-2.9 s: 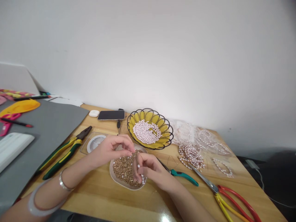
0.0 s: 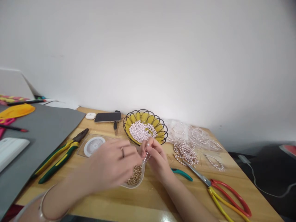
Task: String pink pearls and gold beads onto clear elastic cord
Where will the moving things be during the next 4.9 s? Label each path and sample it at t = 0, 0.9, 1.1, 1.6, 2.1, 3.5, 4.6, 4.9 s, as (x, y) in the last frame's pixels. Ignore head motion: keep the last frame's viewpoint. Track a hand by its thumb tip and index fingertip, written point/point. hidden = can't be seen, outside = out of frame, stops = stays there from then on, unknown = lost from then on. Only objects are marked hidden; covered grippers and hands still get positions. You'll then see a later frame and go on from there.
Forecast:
strand of pink pearls and gold beads on clear cord: (146, 156) (142, 158) (139, 163) (138, 163) (137, 165) (135, 163) (140, 152) (139, 153)
left hand: (105, 216)/(111, 208) (131, 151)/(133, 153) (129, 146)/(131, 145) (128, 149)/(128, 146) (129, 150)/(128, 149) (130, 154)/(132, 146) (132, 164)/(134, 164) (132, 161)/(133, 163)
right hand: (147, 146)/(149, 152) (140, 149)/(144, 154) (135, 154)/(139, 159) (133, 159)/(140, 163) (131, 162)/(138, 165) (131, 160)/(137, 165) (143, 151)/(141, 156) (141, 150)/(141, 155)

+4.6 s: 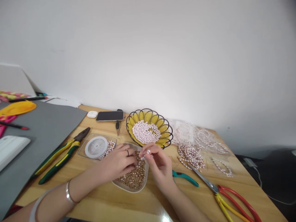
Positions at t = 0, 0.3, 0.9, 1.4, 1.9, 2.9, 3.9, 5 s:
strand of pink pearls and gold beads on clear cord: (144, 156) (143, 156) (141, 169) (140, 171) (140, 172) (134, 168) (146, 156) (145, 169)
left hand: (134, 166)/(136, 166) (135, 164)/(136, 166) (133, 152)/(132, 153) (132, 156)/(132, 156) (133, 156)/(132, 157) (134, 161)/(134, 158) (135, 165)/(137, 167) (132, 152)/(133, 150)
right hand: (147, 155)/(145, 160) (145, 154)/(145, 158) (138, 166)/(142, 170) (136, 171)/(143, 172) (135, 172)/(144, 173) (133, 167)/(137, 172) (148, 152)/(147, 157) (140, 166)/(146, 170)

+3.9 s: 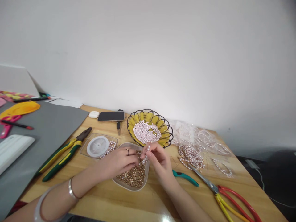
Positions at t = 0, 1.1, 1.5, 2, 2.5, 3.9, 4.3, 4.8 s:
strand of pink pearls and gold beads on clear cord: (146, 155) (145, 168) (144, 171) (144, 170) (144, 170) (139, 163) (145, 155) (145, 156)
left hand: (136, 164)/(138, 166) (133, 151)/(134, 150) (133, 153)/(133, 151) (133, 154)/(134, 153) (133, 154)/(134, 153) (131, 148)/(134, 149) (134, 165)/(134, 168) (130, 171)/(131, 172)
right hand: (148, 151)/(148, 156) (140, 165)/(147, 169) (138, 167)/(144, 170) (138, 167)/(145, 169) (137, 167)/(144, 169) (138, 162)/(141, 167) (146, 152)/(145, 158) (145, 153)/(145, 159)

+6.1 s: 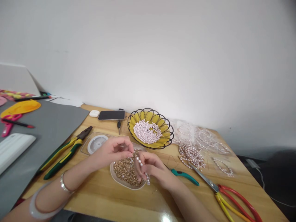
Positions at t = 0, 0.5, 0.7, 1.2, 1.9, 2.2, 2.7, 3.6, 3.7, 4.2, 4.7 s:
strand of pink pearls and gold beads on clear cord: (143, 168) (142, 169) (143, 169) (142, 169) (142, 169) (142, 168) (146, 155) (141, 157) (141, 157) (143, 154) (143, 154)
left hand: (132, 154)/(130, 155) (132, 155)/(131, 157) (132, 155)/(131, 157) (132, 155)/(131, 157) (132, 156)/(130, 159) (133, 161)/(135, 158) (134, 164)/(135, 166) (130, 174)/(131, 174) (130, 175)/(131, 175) (134, 163)/(139, 165) (136, 165)/(139, 170)
right hand: (139, 167)/(146, 171) (137, 169)/(145, 172) (138, 168)/(145, 172) (138, 169)/(146, 171) (138, 169)/(146, 171) (139, 168)/(144, 171) (147, 153)/(146, 158) (138, 160)/(141, 161) (139, 159)/(141, 161) (141, 155)/(144, 157) (142, 154)/(145, 157)

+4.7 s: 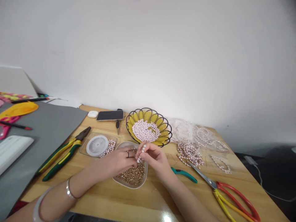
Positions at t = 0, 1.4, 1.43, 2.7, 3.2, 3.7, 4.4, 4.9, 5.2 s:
strand of pink pearls and gold beads on clear cord: (142, 154) (137, 162) (137, 162) (137, 161) (138, 155) (139, 154) (140, 153) stops
left hand: (135, 164)/(138, 169) (131, 147)/(134, 148) (131, 147)/(134, 148) (130, 149)/(135, 144) (129, 145)/(131, 150) (129, 152)/(132, 154) (131, 163)/(132, 163) (132, 162)/(133, 162) (130, 161)/(133, 160)
right hand: (140, 154)/(143, 156) (133, 166)/(139, 167) (133, 165)/(139, 167) (134, 162)/(139, 164) (137, 155)/(139, 158) (135, 158)/(140, 159) (136, 156)/(140, 158) (138, 154)/(143, 157) (138, 153)/(143, 157)

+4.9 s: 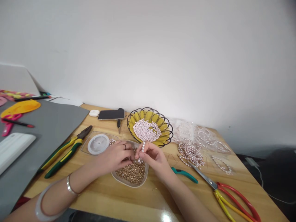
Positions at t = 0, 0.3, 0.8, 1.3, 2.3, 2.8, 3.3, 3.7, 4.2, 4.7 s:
strand of pink pearls and gold beads on clear cord: (142, 152) (142, 152) (142, 152) (139, 161) (137, 163) stops
left hand: (132, 161)/(134, 161) (131, 160)/(134, 159) (134, 160)/(133, 161) (131, 149)/(134, 150) (131, 151)/(133, 151) (132, 151)/(133, 153) (132, 151)/(133, 153) (132, 152)/(134, 153) (132, 150)/(133, 153) (130, 147)/(131, 151)
right hand: (139, 153)/(144, 156) (139, 152)/(145, 156) (139, 153)/(144, 156) (134, 164)/(140, 165) (132, 166)/(140, 167) stops

